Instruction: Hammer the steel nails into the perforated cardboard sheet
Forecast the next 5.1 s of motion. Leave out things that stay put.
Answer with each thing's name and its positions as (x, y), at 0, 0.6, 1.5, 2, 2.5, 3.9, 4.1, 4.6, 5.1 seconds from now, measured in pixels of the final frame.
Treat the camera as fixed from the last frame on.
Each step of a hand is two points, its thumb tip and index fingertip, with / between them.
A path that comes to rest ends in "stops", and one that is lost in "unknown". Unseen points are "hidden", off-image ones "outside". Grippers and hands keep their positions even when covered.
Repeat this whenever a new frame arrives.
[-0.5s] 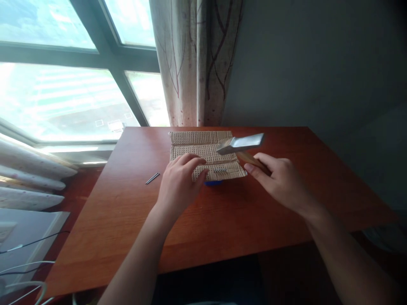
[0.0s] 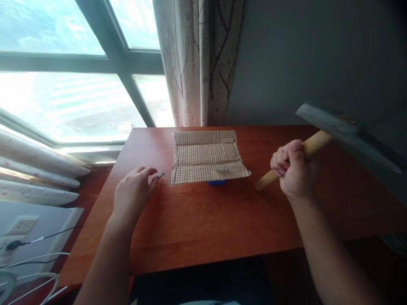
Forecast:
wooden-handled hammer: (314, 143) (312, 149) (310, 150) (314, 152) (313, 153) (305, 153) (273, 153) (246, 155) (241, 163)
steel nail: (160, 176) (161, 176) (160, 168) (215, 167) stops
left hand: (157, 176)/(157, 174) (160, 175)/(160, 178) (163, 171)/(159, 167) (212, 168)/(212, 168) stops
right hand: (294, 140)/(290, 163) (290, 147)/(288, 168) (287, 149)/(286, 169) (289, 151)/(287, 170) (289, 151)/(286, 171) (281, 152)/(280, 171) (261, 157)/(266, 169) (239, 164)/(260, 177) (237, 171)/(252, 183)

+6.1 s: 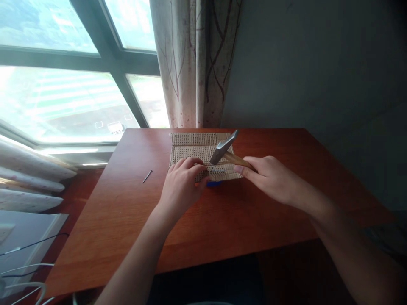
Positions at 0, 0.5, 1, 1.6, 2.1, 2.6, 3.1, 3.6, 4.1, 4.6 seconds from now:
wooden-handled hammer: (239, 161) (235, 167) (235, 168) (237, 165) (302, 145) (300, 148) (299, 151) (298, 153) stops
steel nail: (148, 177) (148, 177) (148, 177) (148, 177) (148, 177) (149, 175) (149, 172) (204, 167) (207, 168) (209, 169)
left hand: (207, 177)/(208, 171) (207, 177)/(208, 172) (207, 177)/(208, 172) (207, 177)/(208, 172) (152, 165)/(149, 161) (151, 173)/(147, 174) (150, 173)/(149, 174) (203, 169)/(201, 166) (206, 169)/(205, 168) (206, 170)/(207, 169)
right hand: (233, 168)/(245, 181) (230, 171)/(239, 182) (231, 173)/(237, 183) (232, 170)/(245, 181) (279, 143)/(281, 164) (282, 145)/(281, 166) (278, 149)/(280, 169) stops

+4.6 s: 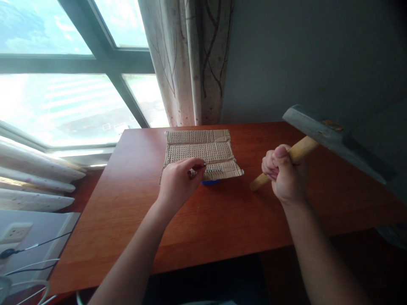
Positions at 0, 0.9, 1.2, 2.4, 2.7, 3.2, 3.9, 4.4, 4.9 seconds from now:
wooden-handled hammer: (303, 148) (236, 154) (232, 161) (232, 162) (233, 159) (230, 165) (230, 166) (244, 153) (281, 159)
left hand: (203, 169)/(203, 167) (204, 169)/(206, 168) (203, 169)/(206, 168) (202, 171)/(204, 167) (205, 176)/(205, 168) (205, 175)/(204, 170) (204, 176)/(204, 170) (205, 175)/(205, 168) (164, 155)/(166, 148)
right hand: (277, 147)/(281, 168) (227, 162)/(247, 175) (225, 166)/(243, 179) (225, 168)/(241, 181) (226, 165)/(242, 178) (224, 169)/(234, 180) (224, 171)/(230, 180) (235, 158)/(248, 170) (272, 150)/(272, 151)

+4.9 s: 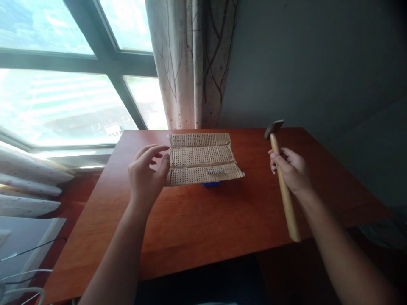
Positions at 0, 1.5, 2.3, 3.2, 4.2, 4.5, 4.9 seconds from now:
wooden-handled hammer: (279, 163) (248, 171) (246, 170) (248, 177) stops
perforated cardboard sheet: (202, 158) (202, 158) (202, 158) (204, 157) (263, 146) stops
blue plastic container: (211, 184) (211, 184) (211, 184) (213, 182) (266, 169) stops
left hand: (169, 157)/(171, 150) (169, 160)/(168, 155) (167, 158)/(165, 152) (175, 165)/(188, 160) (254, 154)/(253, 152) (230, 151)/(232, 152) (199, 165)/(197, 157)
right hand: (270, 154)/(270, 155) (240, 160)/(243, 161) (239, 158)/(242, 161) (236, 161)/(228, 160) (294, 151)/(286, 152) (324, 155)/(312, 148) (188, 165)/(185, 152)

